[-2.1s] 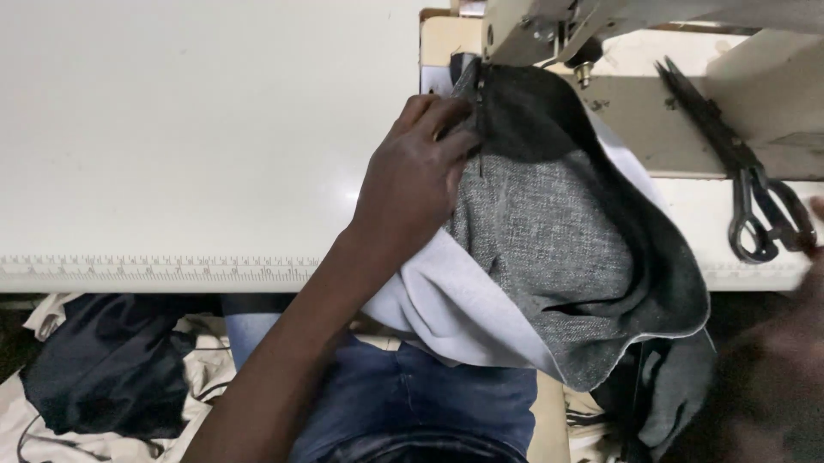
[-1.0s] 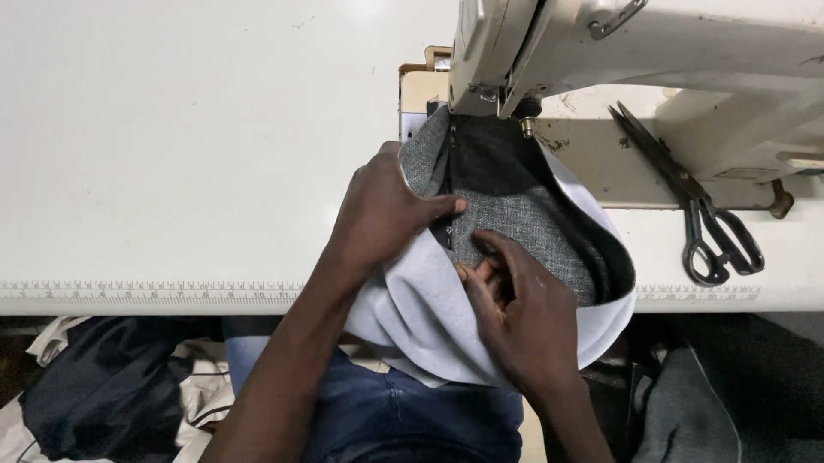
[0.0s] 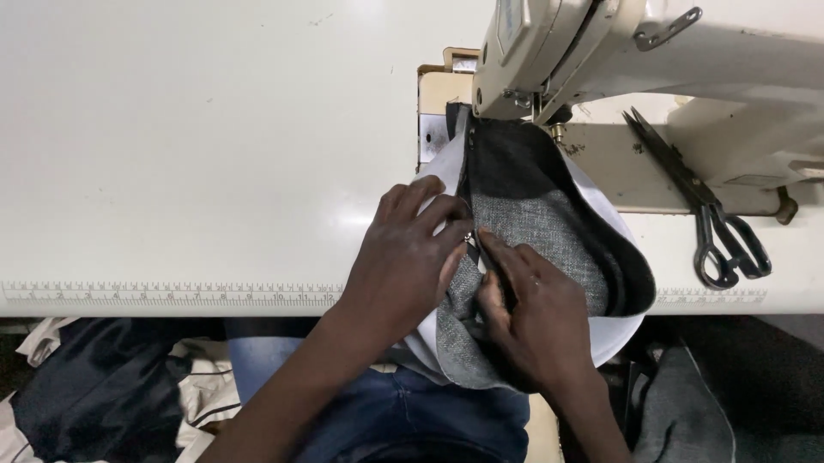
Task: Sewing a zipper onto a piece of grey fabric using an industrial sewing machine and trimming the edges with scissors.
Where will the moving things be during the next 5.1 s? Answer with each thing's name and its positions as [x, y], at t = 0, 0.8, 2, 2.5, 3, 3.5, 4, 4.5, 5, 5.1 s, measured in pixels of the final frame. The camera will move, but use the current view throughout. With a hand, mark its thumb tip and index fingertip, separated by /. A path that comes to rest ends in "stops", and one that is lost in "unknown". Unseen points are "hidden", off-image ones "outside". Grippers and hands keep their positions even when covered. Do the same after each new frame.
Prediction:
grey fabric with white lining and zipper: [518, 247] [515, 255] [520, 255] [506, 258] [502, 275] [498, 282] [508, 280] [513, 283] [510, 265] [510, 262]
left hand: [461, 247]/[471, 227] [479, 246]/[486, 241] [470, 244]/[477, 240] [456, 231]/[464, 216] [449, 244]/[463, 227] [447, 249]/[467, 222] [458, 252]/[473, 230] [465, 245]/[479, 225] [467, 226]/[477, 206] [466, 224]/[477, 203]
right hand: [490, 280]/[483, 230] [503, 271]/[491, 225] [492, 267]/[475, 231] [477, 274]/[466, 243] [475, 278]/[468, 247] [468, 282]/[466, 245] [478, 283]/[471, 252] [482, 279]/[475, 247] [478, 256]/[474, 228] [477, 250]/[474, 224]

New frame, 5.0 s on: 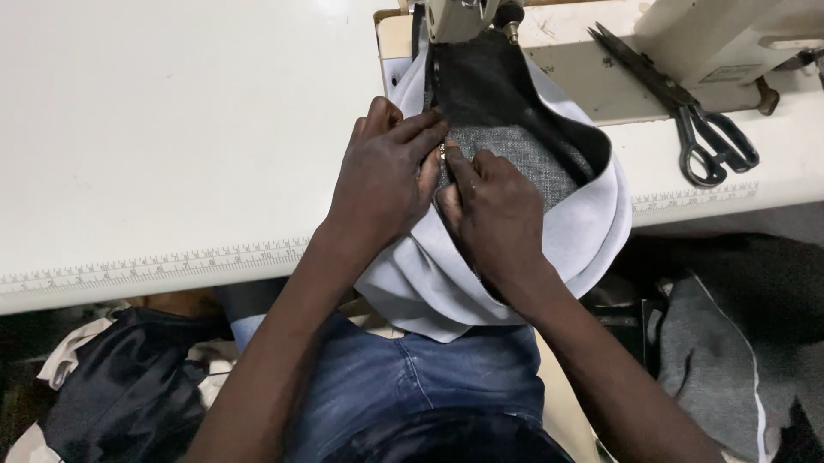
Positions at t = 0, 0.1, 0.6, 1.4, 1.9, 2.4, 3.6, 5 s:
grey fabric with white lining and zipper: [489, 183] [489, 180] [486, 171] [481, 160] [481, 149] [487, 167] [496, 198] [467, 213]
left hand: [439, 147]/[448, 130] [439, 146]/[449, 127] [436, 132]/[440, 111] [429, 111]/[434, 93] [431, 107]/[434, 80] [471, 232]/[431, 189] [491, 323]/[476, 309] [474, 266]/[432, 230]
right hand: [456, 178]/[449, 152] [454, 173]/[448, 149] [443, 159]/[441, 122] [437, 127]/[447, 123] [445, 129]/[444, 117] [587, 240]/[592, 249] [617, 235]/[653, 223] [567, 240]/[570, 230]

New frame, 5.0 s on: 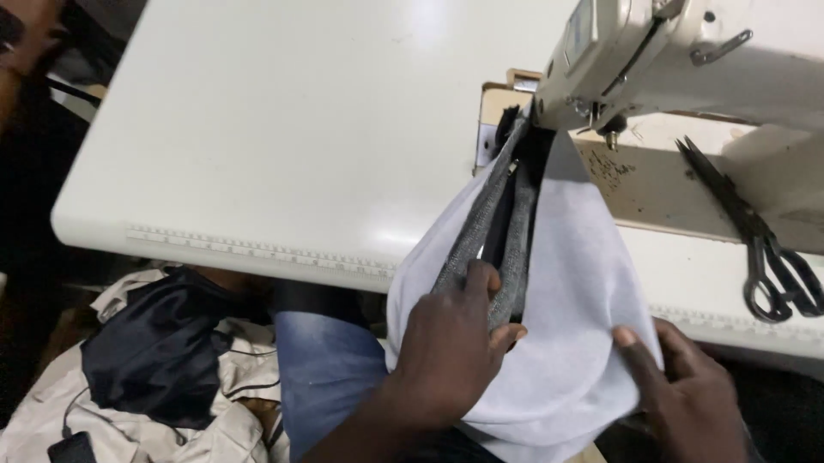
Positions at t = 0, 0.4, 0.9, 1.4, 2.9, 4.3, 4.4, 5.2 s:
grey fabric with white lining and zipper: [525, 280] [528, 291] [514, 279] [535, 266] [532, 272] [531, 265] [531, 270] [529, 263]
left hand: [522, 331]/[492, 288] [506, 313]/[502, 314] [516, 335]/[508, 326] [529, 345]/[520, 315] [483, 317]/[498, 277] [490, 301]/[509, 273] [494, 292]/[520, 260] [501, 279]/[513, 280]
right hand: [615, 333]/[617, 323] [661, 333]/[686, 311] [519, 304]/[514, 290] [593, 284]/[595, 246] [514, 305]/[509, 270] [511, 309]/[510, 272] [510, 311]/[510, 284] [517, 245]/[510, 229]

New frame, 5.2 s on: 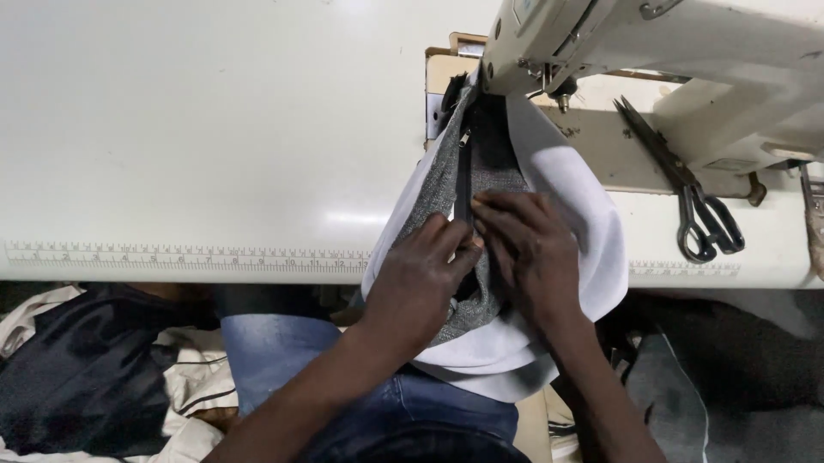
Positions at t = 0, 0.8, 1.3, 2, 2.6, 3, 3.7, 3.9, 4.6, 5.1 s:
grey fabric with white lining and zipper: [494, 238] [509, 247] [512, 241] [509, 235] [511, 223] [510, 218] [510, 207] [510, 206] [516, 204] [518, 220]
left hand: [468, 257]/[480, 256] [467, 246]/[489, 220] [469, 218]/[483, 205] [468, 205]/[481, 184] [469, 195]/[479, 168] [468, 184]/[476, 164] [468, 177]/[475, 149] [471, 177]/[474, 145] [472, 180]/[475, 155] [476, 265]/[468, 241]
right hand: [480, 220]/[472, 204] [466, 274]/[482, 253] [480, 262]/[480, 248] [477, 240]/[482, 233] [474, 208]/[482, 204] [484, 191]/[484, 182] [478, 168]/[478, 163] [478, 165]/[478, 156] [484, 173]/[483, 164] [510, 315]/[517, 271]

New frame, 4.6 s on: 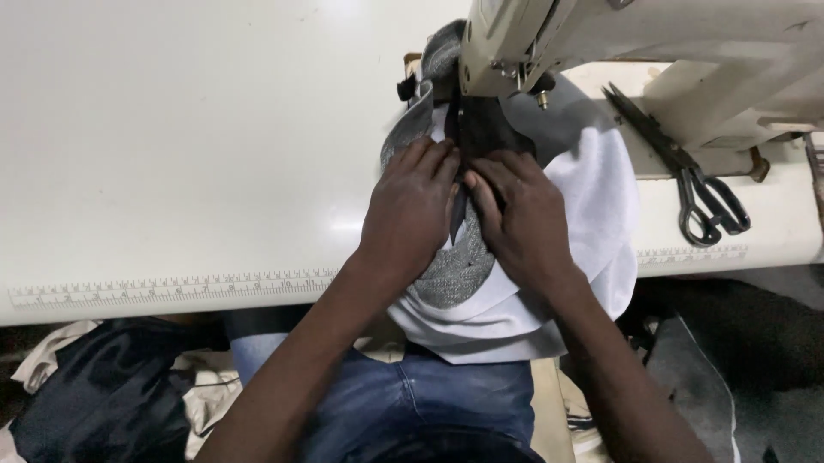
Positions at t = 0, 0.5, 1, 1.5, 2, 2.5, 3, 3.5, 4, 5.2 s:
grey fabric with white lining and zipper: [505, 203] [507, 221] [512, 217] [497, 211] [493, 207] [496, 205] [496, 201] stops
left hand: [458, 183]/[460, 157] [468, 269]/[458, 246] [459, 275]/[448, 243] [421, 272]/[421, 278] [408, 282]/[405, 257] [480, 235]/[457, 210] [464, 219]/[464, 206] [464, 224]/[462, 206] [469, 196]/[460, 206] [457, 247]/[455, 253]
right hand: [467, 176]/[467, 166] [507, 318]/[511, 272] [527, 288]/[551, 232] [532, 251]/[518, 238] [542, 234]/[523, 211] [481, 251]/[492, 201] [545, 264]/[496, 202] [493, 228]/[472, 194] [510, 238]/[485, 202] [498, 206]/[469, 204]

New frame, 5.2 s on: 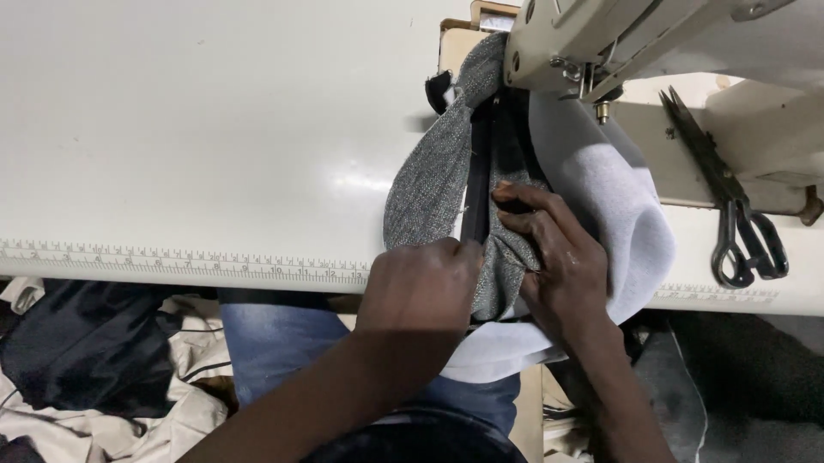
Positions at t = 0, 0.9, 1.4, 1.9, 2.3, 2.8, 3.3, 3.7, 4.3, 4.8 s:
grey fabric with white lining and zipper: [525, 216] [523, 218] [523, 224] [522, 234] [520, 239] [522, 238] [525, 228] [528, 222] [532, 207] [527, 201]
left hand: [471, 265]/[466, 268] [448, 289]/[474, 251] [477, 209]/[504, 182] [481, 210]/[493, 200] [481, 216]/[492, 205] [481, 212]/[491, 198] [484, 197]/[494, 181] [481, 186]/[492, 162] [487, 175]/[494, 152] [480, 168]/[490, 157]
right hand: [526, 229]/[493, 223] [503, 253]/[497, 238] [536, 272]/[504, 237] [501, 266]/[504, 252] [500, 265]/[495, 254] [489, 261]/[500, 240] [490, 239]/[502, 220] [499, 220]/[498, 183] [523, 199]/[503, 166] [507, 188]/[500, 162]

